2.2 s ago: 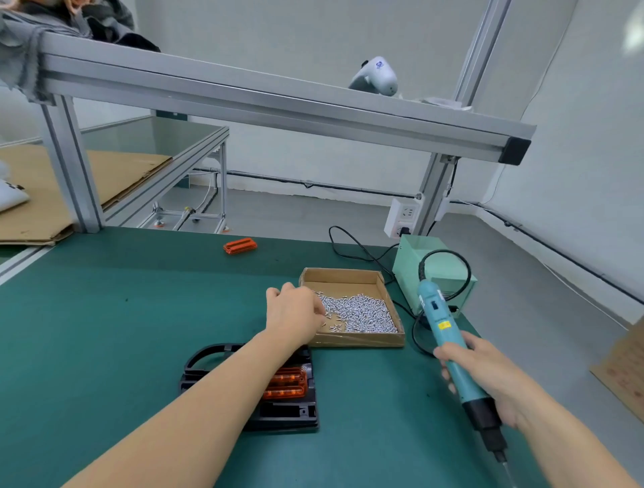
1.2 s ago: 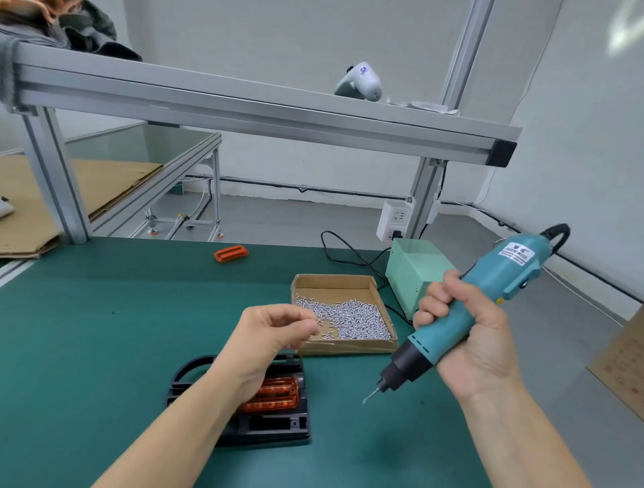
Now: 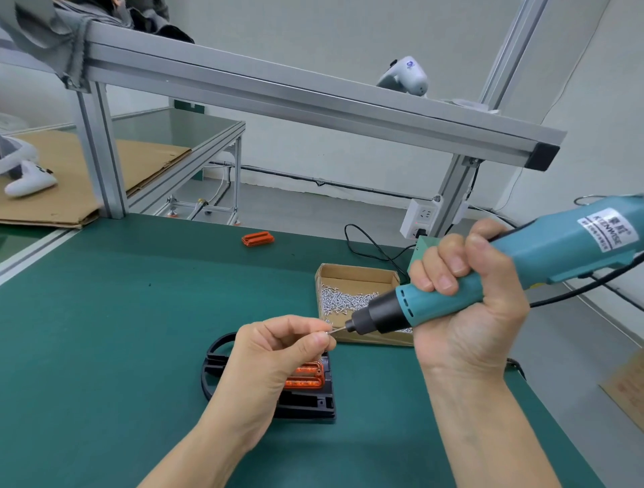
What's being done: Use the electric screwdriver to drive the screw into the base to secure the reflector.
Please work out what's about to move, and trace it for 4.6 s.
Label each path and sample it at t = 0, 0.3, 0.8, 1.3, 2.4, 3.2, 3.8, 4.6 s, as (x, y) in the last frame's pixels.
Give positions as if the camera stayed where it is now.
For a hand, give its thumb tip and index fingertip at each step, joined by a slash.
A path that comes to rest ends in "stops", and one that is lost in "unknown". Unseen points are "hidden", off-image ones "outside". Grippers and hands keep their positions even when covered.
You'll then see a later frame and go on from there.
teal electric screwdriver: (493, 270) (485, 283) (465, 296) (460, 290) (388, 277) (411, 265) (449, 257) (452, 261)
small silver screw: (328, 333) (325, 330) (317, 333) (319, 332) (317, 367) (322, 354) (324, 341) (327, 347)
left hand: (329, 343)/(334, 333) (326, 340)/(330, 328) (319, 342)/(323, 326) (319, 342)/(325, 321) (307, 411)/(324, 373) (327, 349)/(321, 336) (330, 362)/(327, 342) (330, 349)/(337, 347)
right hand: (458, 242)/(480, 239) (453, 254)/(471, 255) (444, 265)/(458, 269) (437, 261)/(452, 265) (351, 275)/(363, 270) (375, 256)/(389, 250) (412, 242)/(427, 239) (413, 247)/(429, 243)

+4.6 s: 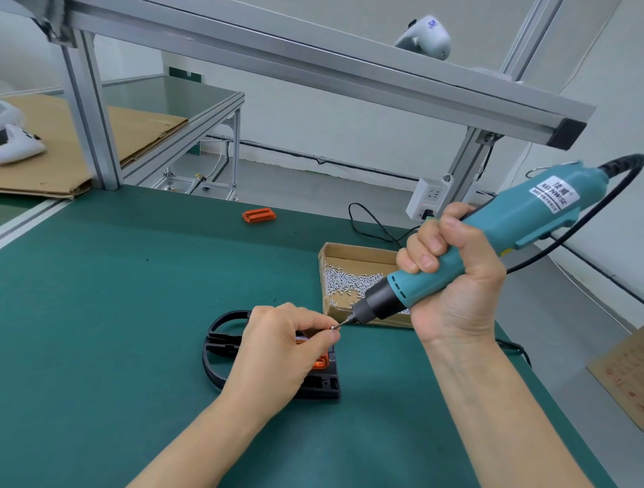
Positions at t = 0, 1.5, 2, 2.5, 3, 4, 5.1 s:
teal electric screwdriver: (477, 241) (426, 246) (398, 252) (379, 252) (377, 251) (433, 213) (444, 262)
small silver screw: (334, 328) (330, 340) (323, 348) (321, 349) (324, 349) hidden hidden
left hand: (337, 330)/(345, 329) (328, 398)/(330, 336) (313, 392)/(331, 355) (312, 392)/(330, 356) (314, 391)/(330, 355) (321, 393)/(334, 359) (358, 292)/(361, 296)
right hand: (434, 225)/(452, 221) (380, 242)/(396, 235) (355, 253)/(368, 245) (337, 256)/(348, 248) (333, 260)/(342, 249) (387, 217)/(402, 203) (418, 243)/(430, 246)

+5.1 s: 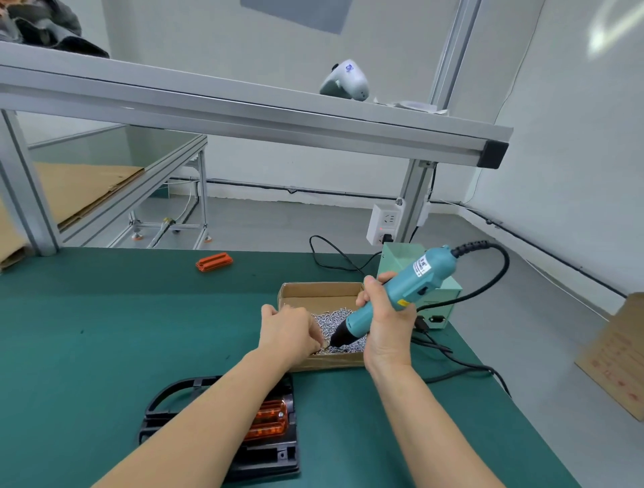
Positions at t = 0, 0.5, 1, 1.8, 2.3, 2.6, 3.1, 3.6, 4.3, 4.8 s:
teal electric screwdriver: (394, 296) (376, 297) (288, 319) (262, 322) (257, 321) (337, 298) (408, 304) (430, 374) (435, 393) (435, 393)
black plastic base with orange reflector: (226, 425) (236, 427) (241, 423) (245, 423) (241, 424) (242, 423) (237, 425) (236, 424) (232, 421) (265, 314)
small silver screw: hidden (277, 376) (215, 425) hidden hidden hidden hidden hidden hidden hidden
left hand: (320, 334)/(324, 337) (246, 379)/(244, 391) (247, 415)/(242, 389) (218, 390)/(226, 392) (231, 370)/(244, 369) (224, 448)/(217, 456) (242, 410)/(240, 410) (236, 447)/(214, 463) (216, 487)/(225, 454) (230, 341)/(204, 301)
right hand: (366, 278)/(379, 280) (346, 272)/(360, 278) (273, 295)/(289, 295) (250, 308)/(265, 304) (243, 310)/(255, 311) (309, 284)/(322, 283) (378, 276)/(395, 288) (399, 351)/(435, 365) outside/(218, 376) (239, 345)/(259, 293)

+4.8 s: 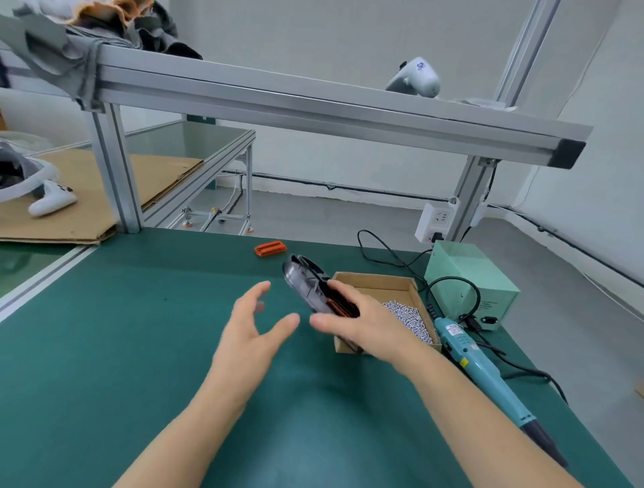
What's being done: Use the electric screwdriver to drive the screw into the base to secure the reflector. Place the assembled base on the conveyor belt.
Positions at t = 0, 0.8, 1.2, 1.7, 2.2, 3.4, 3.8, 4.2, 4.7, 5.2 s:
black plastic base with orange reflector: (320, 299) (334, 275) (318, 280) (316, 297) (296, 347) (270, 353) (201, 340) outside outside outside
left hand: (299, 316)/(276, 279) (348, 270)/(350, 259) (293, 277)/(325, 269) (306, 304)/(281, 267) (295, 333)/(261, 290) (247, 349)/(222, 318) (193, 352)/(165, 310) outside outside outside
right hand: (307, 321)/(320, 277) (338, 258)/(311, 273) (335, 290)/(354, 258) (333, 311)/(341, 273) (321, 347)/(320, 300) (294, 346)/(303, 311) (226, 329)/(240, 290) outside/(17, 280) outside outside

